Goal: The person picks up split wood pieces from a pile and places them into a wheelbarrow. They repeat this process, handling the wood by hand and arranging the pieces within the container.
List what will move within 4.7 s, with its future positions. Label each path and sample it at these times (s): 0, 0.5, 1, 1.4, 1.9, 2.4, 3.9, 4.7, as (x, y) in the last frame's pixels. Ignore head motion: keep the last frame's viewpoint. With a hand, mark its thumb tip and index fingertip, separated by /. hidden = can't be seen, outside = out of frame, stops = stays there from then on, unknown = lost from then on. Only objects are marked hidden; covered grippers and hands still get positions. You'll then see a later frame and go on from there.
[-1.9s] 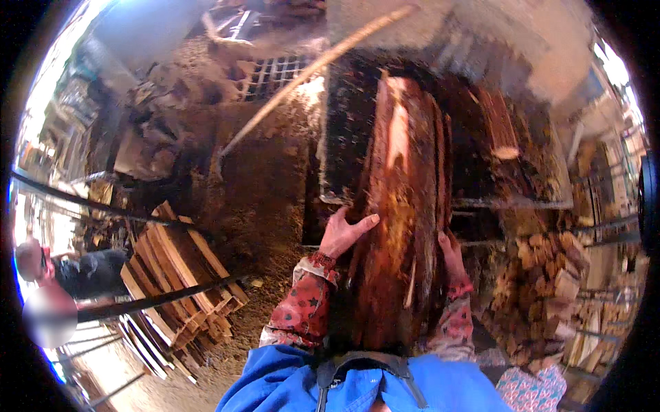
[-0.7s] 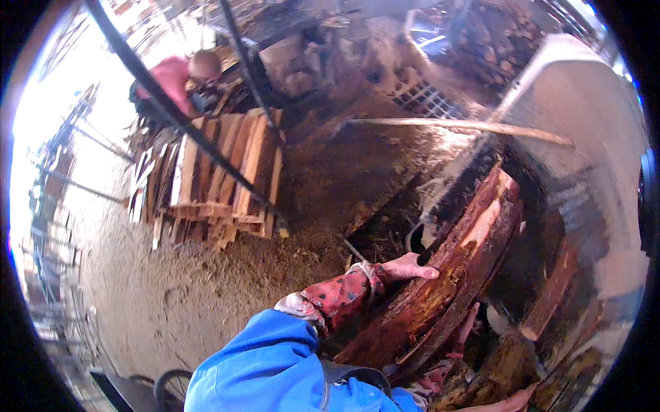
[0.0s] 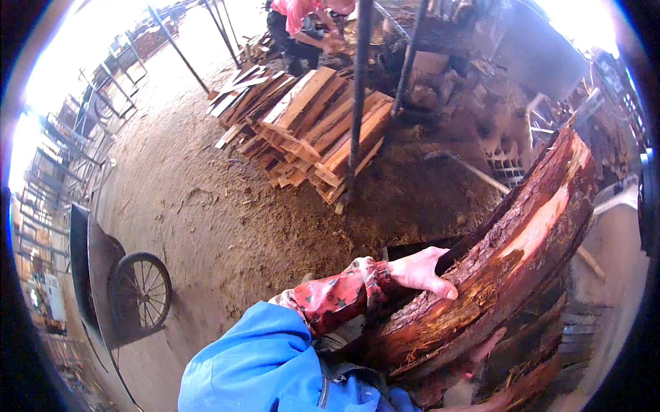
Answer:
bundle of bark-covered slabs: (490, 270) (347, 330) outside (97, 349) (90, 307) (96, 312) (88, 298) (88, 298)
left hand: (454, 297)/(466, 265) (247, 381)/(279, 334) outside (110, 401)/(101, 371) (93, 359)/(92, 341) (88, 349)/(91, 339) (106, 321)/(111, 324) (104, 332)/(107, 335)
right hand: (492, 329)/(492, 314) (439, 379)/(446, 349) outside (130, 371)/(137, 330) (93, 303)/(99, 286) (89, 303)/(96, 291) (94, 306)/(95, 300) (99, 312)/(99, 300)

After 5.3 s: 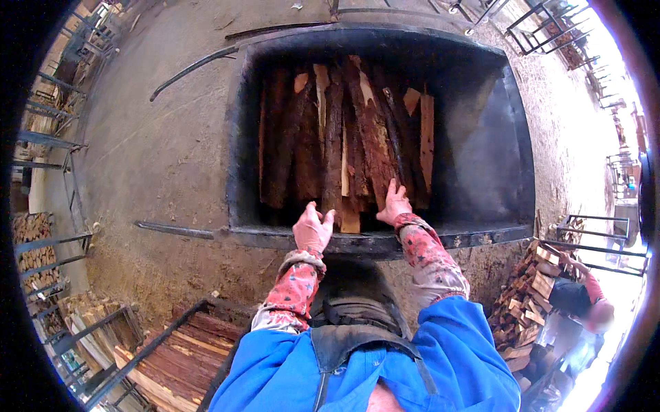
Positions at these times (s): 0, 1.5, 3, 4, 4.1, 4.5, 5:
long pale slab with patchy bark: (372, 132) (342, 194) (189, 37) (191, 38) (204, 52) stops
left hand: (331, 212)/(313, 203) (375, 229)/(404, 192) (202, 35)/(195, 38) (211, 53)/(200, 60) (217, 81)/(205, 87) (295, 193)/(282, 183) (317, 197)/(302, 189)
right hand: (378, 216)/(395, 178) (414, 296)/(415, 265) (393, 239)/(390, 237) (382, 254)/(380, 253) (376, 262)/(375, 260) (376, 288)/(376, 284) (383, 315)/(382, 314)

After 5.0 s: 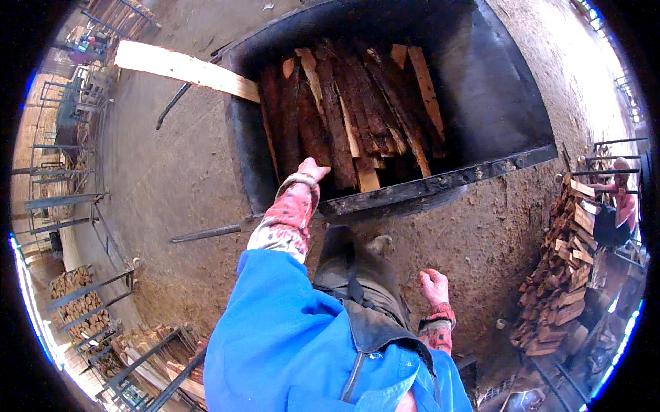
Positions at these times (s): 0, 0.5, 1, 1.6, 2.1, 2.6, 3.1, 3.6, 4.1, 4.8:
rough reddish bark slab: (312, 129) (310, 123) (317, 114) (333, 147) (342, 160) (331, 156) (278, 114) (325, 97) stops
left hand: (330, 169)/(314, 165) (328, 162)/(315, 170) (336, 151)/(340, 152) (350, 211)/(358, 218) (347, 182)/(330, 140) (322, 159)/(310, 123) (270, 105)/(264, 90) (310, 162)/(290, 154) (304, 171)/(292, 179) (310, 165)/(306, 170)
right hand: (421, 274)/(421, 273) (398, 268)/(398, 267) (394, 229)/(394, 224) (369, 191)/(375, 167) (368, 184)/(368, 161) (336, 174)/(338, 153) (358, 193)/(355, 185) (364, 206)/(366, 200) (353, 206)/(357, 198) (355, 199)/(358, 195)

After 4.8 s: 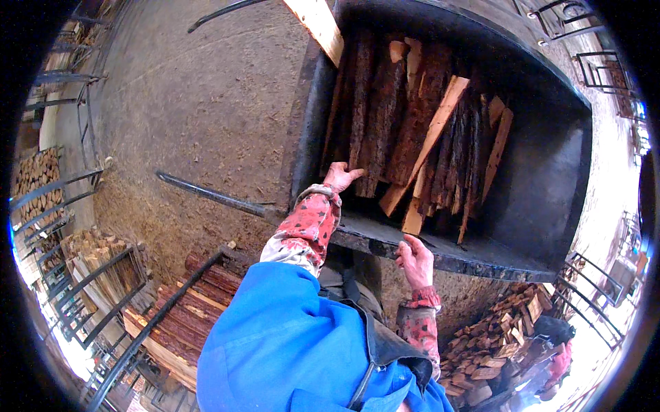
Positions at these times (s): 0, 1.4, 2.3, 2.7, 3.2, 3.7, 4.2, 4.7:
wide yellow-faced bark slab: (359, 105) (429, 196) (374, 258) (271, 182) (268, 166) (266, 161) (272, 162) (272, 162)
left hand: (363, 171)/(353, 169) (395, 215)/(390, 175) (366, 228)/(367, 189) (284, 169)/(272, 161) (272, 155)/(265, 151) (281, 166)/(271, 158) (348, 229)/(340, 209) (431, 262)/(428, 237)
right hand: (401, 244)/(403, 236) (392, 235)/(418, 199) (401, 263)/(410, 236) (394, 258)/(396, 244) (385, 259)/(387, 249) (382, 258)/(384, 249) (390, 268)/(394, 261) (398, 318)/(402, 311)

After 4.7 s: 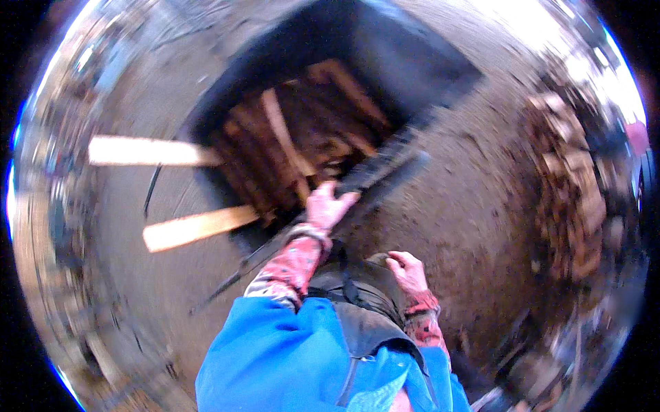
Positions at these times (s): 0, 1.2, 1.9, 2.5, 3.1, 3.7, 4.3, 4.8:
left hand: (354, 196)/(338, 186) (468, 216)/(461, 210) (502, 265)/(496, 262) (536, 259)/(531, 261) (552, 305)/(549, 305) (566, 336)/(564, 335) (571, 363)/(569, 363) (560, 376)/(558, 376)
right hand: (389, 261)/(391, 253) (488, 299)/(483, 299) (517, 340)/(513, 342) (530, 336)/(524, 338) (536, 351)/(531, 352) (542, 364)/(538, 364) (554, 380)/(551, 381) outside

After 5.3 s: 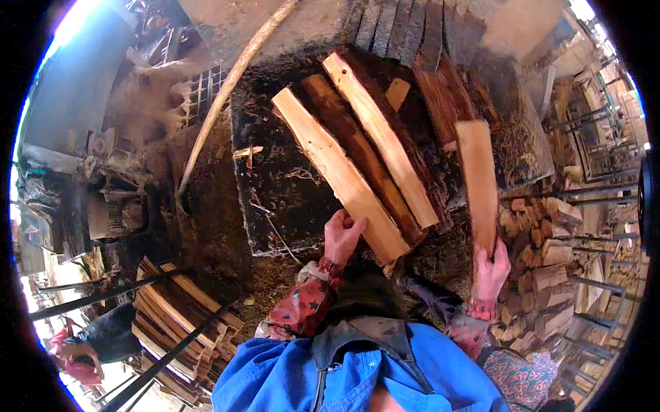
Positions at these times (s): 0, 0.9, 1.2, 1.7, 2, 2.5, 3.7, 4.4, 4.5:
long pale flat plank: (340, 175) (309, 186) (265, 225) (258, 234) (258, 236) (259, 243) (275, 227) (283, 224) (282, 224)
thin tan plank: (480, 185) (346, 152) (309, 187) (303, 206) (309, 207) (318, 199) (324, 205) (334, 209) (334, 209)
bunch of split wood slabs: (373, 149) (344, 173) (307, 203) (301, 220) (305, 218) (306, 222) (309, 212) (315, 209) (314, 209)
left hand: (364, 219)/(359, 211) (320, 191)/(309, 180) (286, 233)/(271, 217) (285, 262)/(289, 258) (286, 259)/(299, 245) (293, 258)/(297, 257) (290, 217)/(289, 213) (298, 211)/(292, 207) (297, 212)/(293, 209)
right hand: (481, 246)/(488, 237) (365, 175)/(378, 150) (335, 218)/(356, 187) (344, 255)/(357, 230) (344, 254)/(358, 233) (346, 252)/(355, 233) (343, 252)/(355, 229) (390, 230)/(410, 210) (391, 238)/(412, 216)

